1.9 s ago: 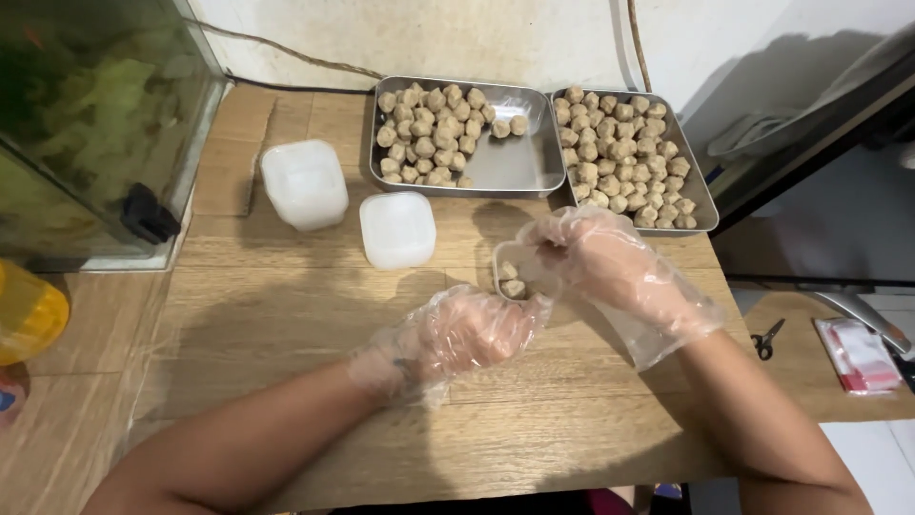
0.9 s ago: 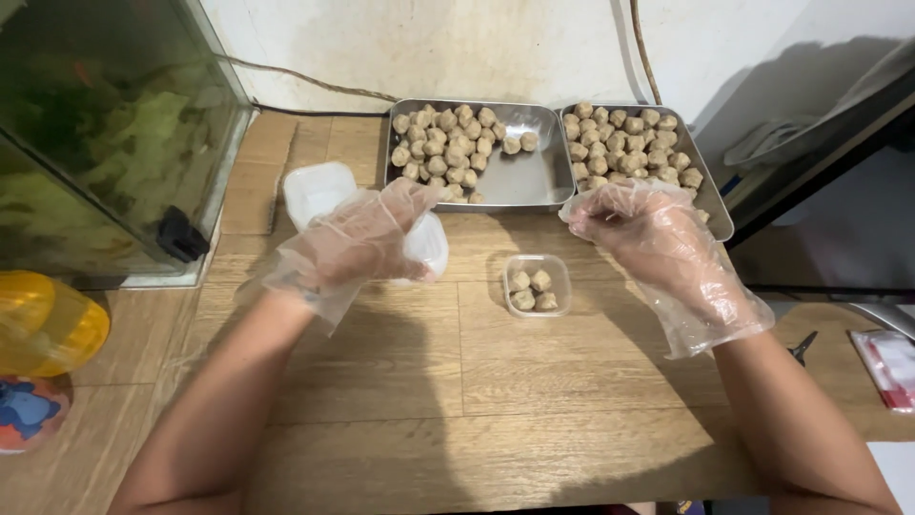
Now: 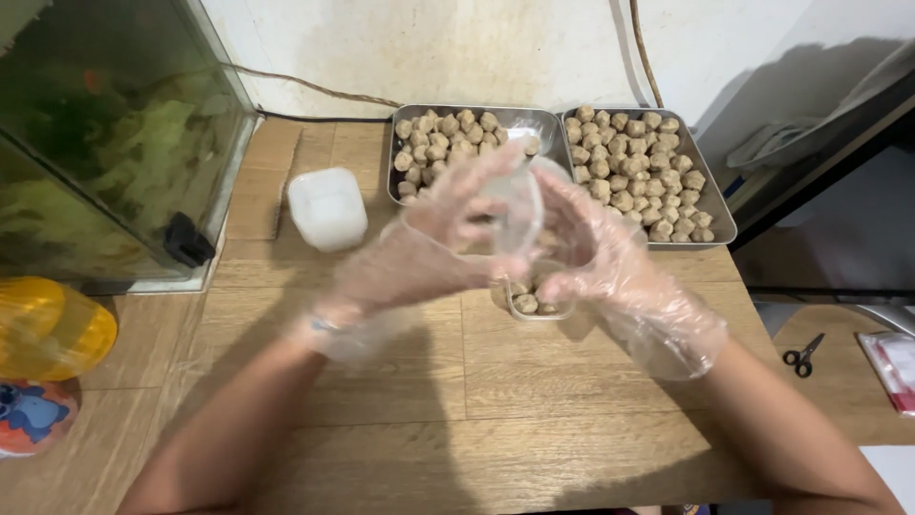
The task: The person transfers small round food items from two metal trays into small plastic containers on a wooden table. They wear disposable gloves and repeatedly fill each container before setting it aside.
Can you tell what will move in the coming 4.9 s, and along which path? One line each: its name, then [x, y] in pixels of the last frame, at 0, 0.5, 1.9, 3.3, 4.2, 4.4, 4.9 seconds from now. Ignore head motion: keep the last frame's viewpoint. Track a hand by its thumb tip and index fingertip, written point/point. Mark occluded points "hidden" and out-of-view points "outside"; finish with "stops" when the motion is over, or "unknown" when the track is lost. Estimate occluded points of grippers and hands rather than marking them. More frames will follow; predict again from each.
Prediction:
small clear plastic container: [538, 292] [536, 291] [667, 380] hidden hidden hidden hidden
small clear plastic container: hidden [324, 198] [334, 202] [555, 285] [532, 280] stops
translucent square lid: [515, 212] [542, 281] [667, 375] hidden hidden hidden hidden
pair of beige meatballs: [528, 146] [528, 146] [528, 146] [528, 146] [536, 249] [538, 294] [537, 295]
left hand: [528, 274]/[529, 141] [515, 270]/[514, 251] [336, 216]/[311, 238] [520, 310]/[542, 303] [536, 322]/[529, 323] [533, 323]/[525, 330] [528, 317]/[528, 325]
right hand: [529, 288]/[525, 164] [530, 300]/[519, 253] [468, 137]/[470, 136] [556, 158]/[543, 154] [538, 273]/[527, 251] [531, 307]/[529, 304] [549, 299]/[538, 294]

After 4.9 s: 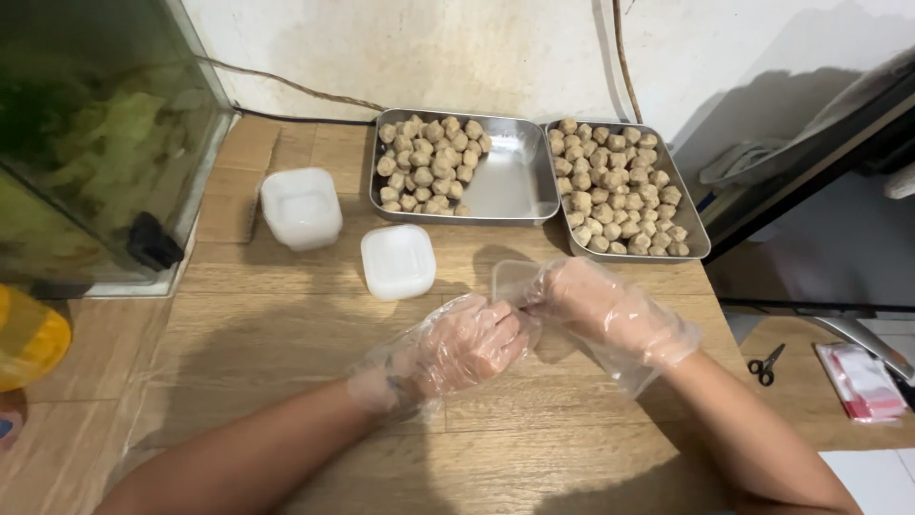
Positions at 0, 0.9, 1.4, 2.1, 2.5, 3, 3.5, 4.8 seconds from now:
translucent square lid: [399, 260] [399, 260] [399, 260] [399, 260] [401, 259] [405, 258] [409, 273] [524, 291]
pair of beige meatballs: hidden [477, 150] [523, 220] [524, 294] [522, 294] [522, 294] [522, 294] hidden
left hand: [512, 330]/[511, 337] [516, 327]/[522, 316] [519, 332]/[521, 320] [522, 333]/[505, 336] [443, 306]/[465, 277] [401, 311]/[416, 234] [389, 315]/[419, 242] [490, 288]/[501, 263]
right hand: [533, 311]/[522, 306] [482, 149]/[473, 147] [516, 244]/[505, 215] [535, 268]/[548, 270] [557, 240]/[575, 253] [554, 251]/[554, 240] [551, 247]/[550, 237] [548, 336]/[540, 262]

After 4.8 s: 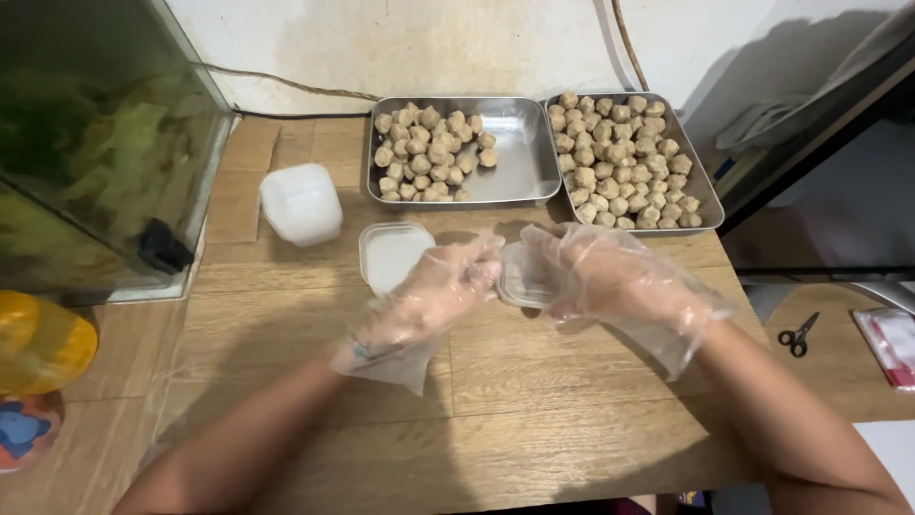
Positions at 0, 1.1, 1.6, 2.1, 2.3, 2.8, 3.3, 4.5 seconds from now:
small clear plastic container: [529, 278] [676, 411] [676, 411] hidden hidden hidden hidden hidden
small clear plastic container: [299, 197] [299, 197] [305, 199] [316, 196] [307, 172] [555, 291] [533, 303] [517, 300]
translucent square lid: [528, 272] [676, 407] [676, 407] hidden hidden hidden hidden hidden
pair of beige meatballs: [488, 150] [488, 150] [488, 150] [488, 150] [488, 150] [488, 150] [480, 150] [519, 302]
left hand: [494, 270]/[505, 245] [536, 320]/[556, 281] [281, 206]/[282, 217] [296, 213]/[290, 221] [303, 194]/[300, 206] [532, 309]/[529, 314] [527, 331]/[531, 335] [510, 344]/[528, 343]
right hand: [556, 316]/[545, 242] [463, 62]/[466, 46] [449, 110]/[458, 114] [517, 196]/[517, 186] [519, 195]/[520, 184] [525, 187]/[515, 175] [463, 163]/[472, 125] [507, 302]/[520, 325]

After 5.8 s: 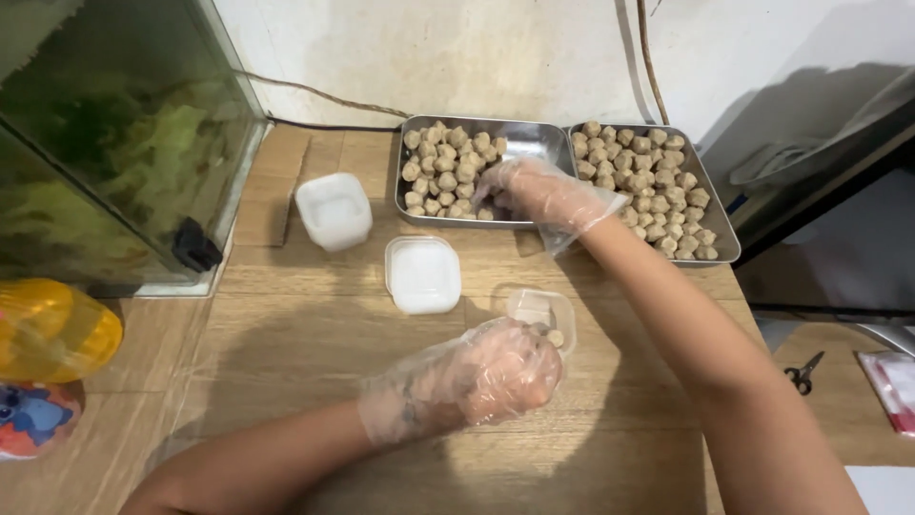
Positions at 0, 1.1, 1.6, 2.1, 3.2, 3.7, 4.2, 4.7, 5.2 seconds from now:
small clear plastic container: [540, 320] [526, 307] [529, 309] [529, 309] [528, 311] [603, 359] [631, 387] hidden hidden
small clear plastic container: [333, 206] [333, 206] [333, 206] [333, 206] [333, 206] [333, 206] [333, 206] [349, 206] [352, 202]
translucent square lid: [423, 273] [423, 273] [423, 273] [433, 276] [527, 304] [603, 356] [632, 384] hidden hidden
pair of beige meatballs: [489, 202] [522, 306] [525, 303] [525, 303] hidden hidden hidden hidden hidden
left hand: [539, 313]/[534, 342] [522, 364]/[530, 375] [428, 324]/[441, 228] [411, 315]/[431, 252] [495, 309]/[502, 303] [555, 343]/[569, 308] [326, 182]/[312, 199] [315, 199]/[306, 206] [328, 199]/[326, 217]
right hand: [485, 192]/[476, 199] [544, 309]/[514, 302] [589, 238]/[584, 230] [567, 249]/[559, 236] [548, 355]/[524, 286] [526, 208]/[532, 163] [522, 114]/[516, 136] [514, 207]/[504, 199] [560, 230]/[552, 216]

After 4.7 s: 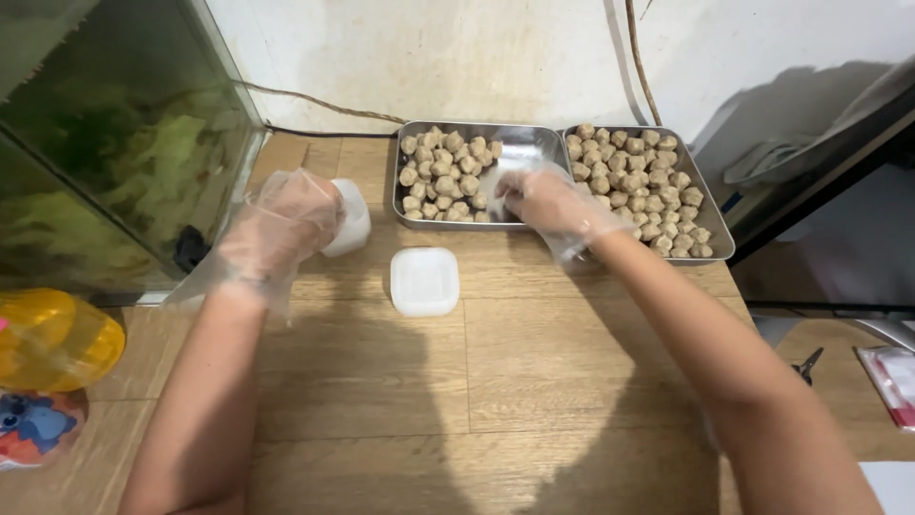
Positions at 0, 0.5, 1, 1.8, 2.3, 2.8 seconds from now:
small clear plastic container: [345, 212] [346, 207] [324, 182] [522, 294] [521, 296] [524, 287]
pair of beige meatballs: hidden hidden hidden [483, 206] [521, 277] [525, 297]
left hand: [311, 206]/[302, 213] [323, 205]/[322, 223] [325, 206]/[329, 216] [541, 330]/[535, 332] [538, 320]/[527, 328] [538, 319]/[525, 325]
right hand: [509, 209]/[498, 202] [553, 231]/[545, 218] [582, 245]/[572, 232] [472, 223]/[475, 216] [517, 291]/[514, 286] [537, 287]/[529, 287]

